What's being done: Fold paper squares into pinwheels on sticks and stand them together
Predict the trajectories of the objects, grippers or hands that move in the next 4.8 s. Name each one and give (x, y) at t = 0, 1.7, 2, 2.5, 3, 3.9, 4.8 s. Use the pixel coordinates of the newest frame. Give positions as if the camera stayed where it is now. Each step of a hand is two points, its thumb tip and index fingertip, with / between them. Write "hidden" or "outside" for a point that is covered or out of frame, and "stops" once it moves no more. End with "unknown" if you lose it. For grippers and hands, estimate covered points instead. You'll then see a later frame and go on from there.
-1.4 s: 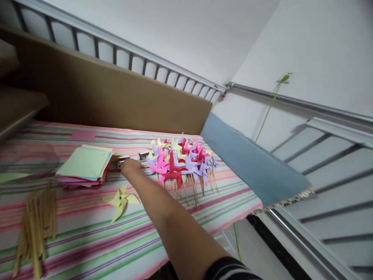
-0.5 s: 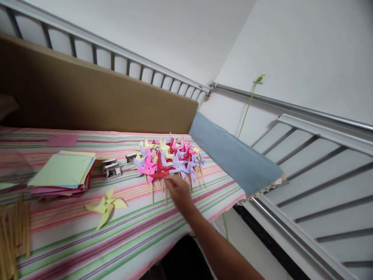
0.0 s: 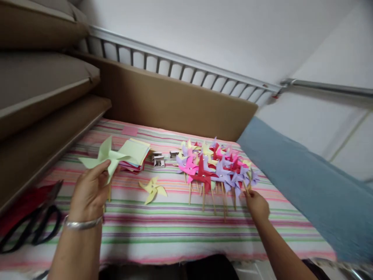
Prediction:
light green paper pinwheel: (106, 159) hidden (103, 160) (111, 162) (161, 170) (168, 172) (167, 174)
right hand: (245, 190)/(243, 190) (157, 163)/(160, 163) (155, 163)/(158, 161) (164, 162)/(165, 166) (178, 173)/(179, 173) (181, 170)/(179, 169) (175, 177)/(172, 178)

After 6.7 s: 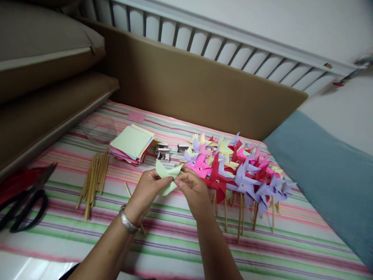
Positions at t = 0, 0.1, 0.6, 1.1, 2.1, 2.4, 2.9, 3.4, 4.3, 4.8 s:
light green paper pinwheel: (168, 176) (169, 177) (171, 179) (171, 180) (131, 159) (122, 156) (130, 165) (153, 188) (178, 196) (179, 196)
wooden stick: (135, 208) (135, 208) (135, 208) (135, 208) (135, 208) (131, 203) (134, 202) (167, 182) (180, 179) (179, 181)
left hand: (176, 177)/(177, 171) (176, 177)/(177, 172) (180, 181)/(180, 174) (179, 182)/(180, 175) (138, 162)/(137, 153) (128, 159)/(127, 149) (136, 167)/(133, 158) (153, 186)/(153, 183) (173, 191)/(175, 192) (176, 189)/(178, 190)
right hand: (176, 180)/(175, 181) (176, 180)/(176, 181) (178, 181)/(180, 183) (177, 182)/(180, 184) (167, 184)/(165, 175) (131, 217)/(126, 203) (136, 208)/(131, 194) (163, 188)/(158, 186) (181, 178)/(175, 175) (181, 179)/(173, 175)

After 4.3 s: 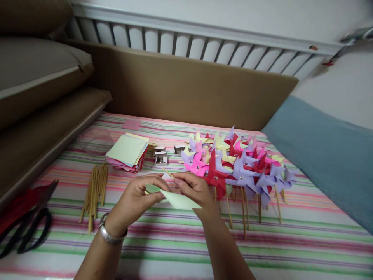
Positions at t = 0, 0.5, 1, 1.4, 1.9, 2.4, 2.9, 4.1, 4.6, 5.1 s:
light green paper pinwheel: (174, 198) (174, 198) (171, 193) (169, 191) (168, 190) stops
wooden stick: (175, 181) (173, 183) (172, 183) (170, 182) (170, 182) stops
left hand: (168, 193)/(170, 195) (169, 191)/(172, 192) (168, 188)/(168, 188) (164, 184)/(166, 184) (163, 184)/(164, 184) (162, 184)/(163, 184) (162, 184)/(162, 184) (163, 186)/(163, 187) stops
right hand: (176, 180)/(170, 177) (175, 180)/(168, 178) (174, 180)/(169, 181) (172, 181)/(166, 178) (170, 183)/(164, 179) (171, 184)/(164, 180) stops

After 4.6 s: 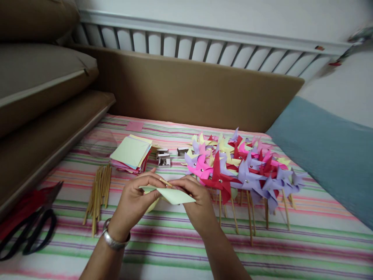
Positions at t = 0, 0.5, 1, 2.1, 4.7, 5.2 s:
light green paper pinwheel: (171, 195) (171, 195) (171, 195) (170, 194) (290, 182) (290, 182)

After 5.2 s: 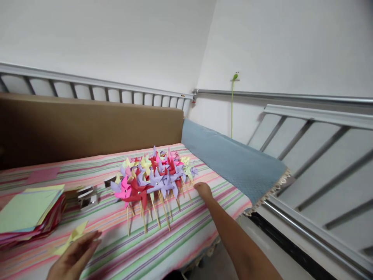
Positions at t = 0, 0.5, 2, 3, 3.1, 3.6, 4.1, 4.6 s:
yellow paper pinwheel: (73, 239) (73, 239) (84, 220) (72, 230) (71, 231) stops
left hand: (93, 238)/(95, 230) outside (61, 228)/(71, 222) (76, 230)/(77, 224) (76, 231)/(77, 225) (75, 233)/(74, 231) (75, 236)/(75, 230) (77, 235)/(79, 227)
right hand: (195, 184)/(196, 184) (144, 215)/(143, 212) (101, 211)/(99, 210) (76, 230)/(78, 221) (76, 230)/(78, 224) stops

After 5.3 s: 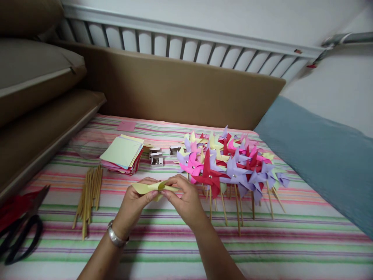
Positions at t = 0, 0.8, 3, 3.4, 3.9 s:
yellow paper pinwheel: (156, 187) (157, 187) outside (163, 273) (155, 188)
wooden stick: hidden hidden (119, 213) (120, 210) (172, 178)
right hand: (163, 190)/(163, 185) (164, 186)/(165, 187) (117, 216)/(109, 220) (125, 205)/(123, 209) (171, 177)/(169, 177)

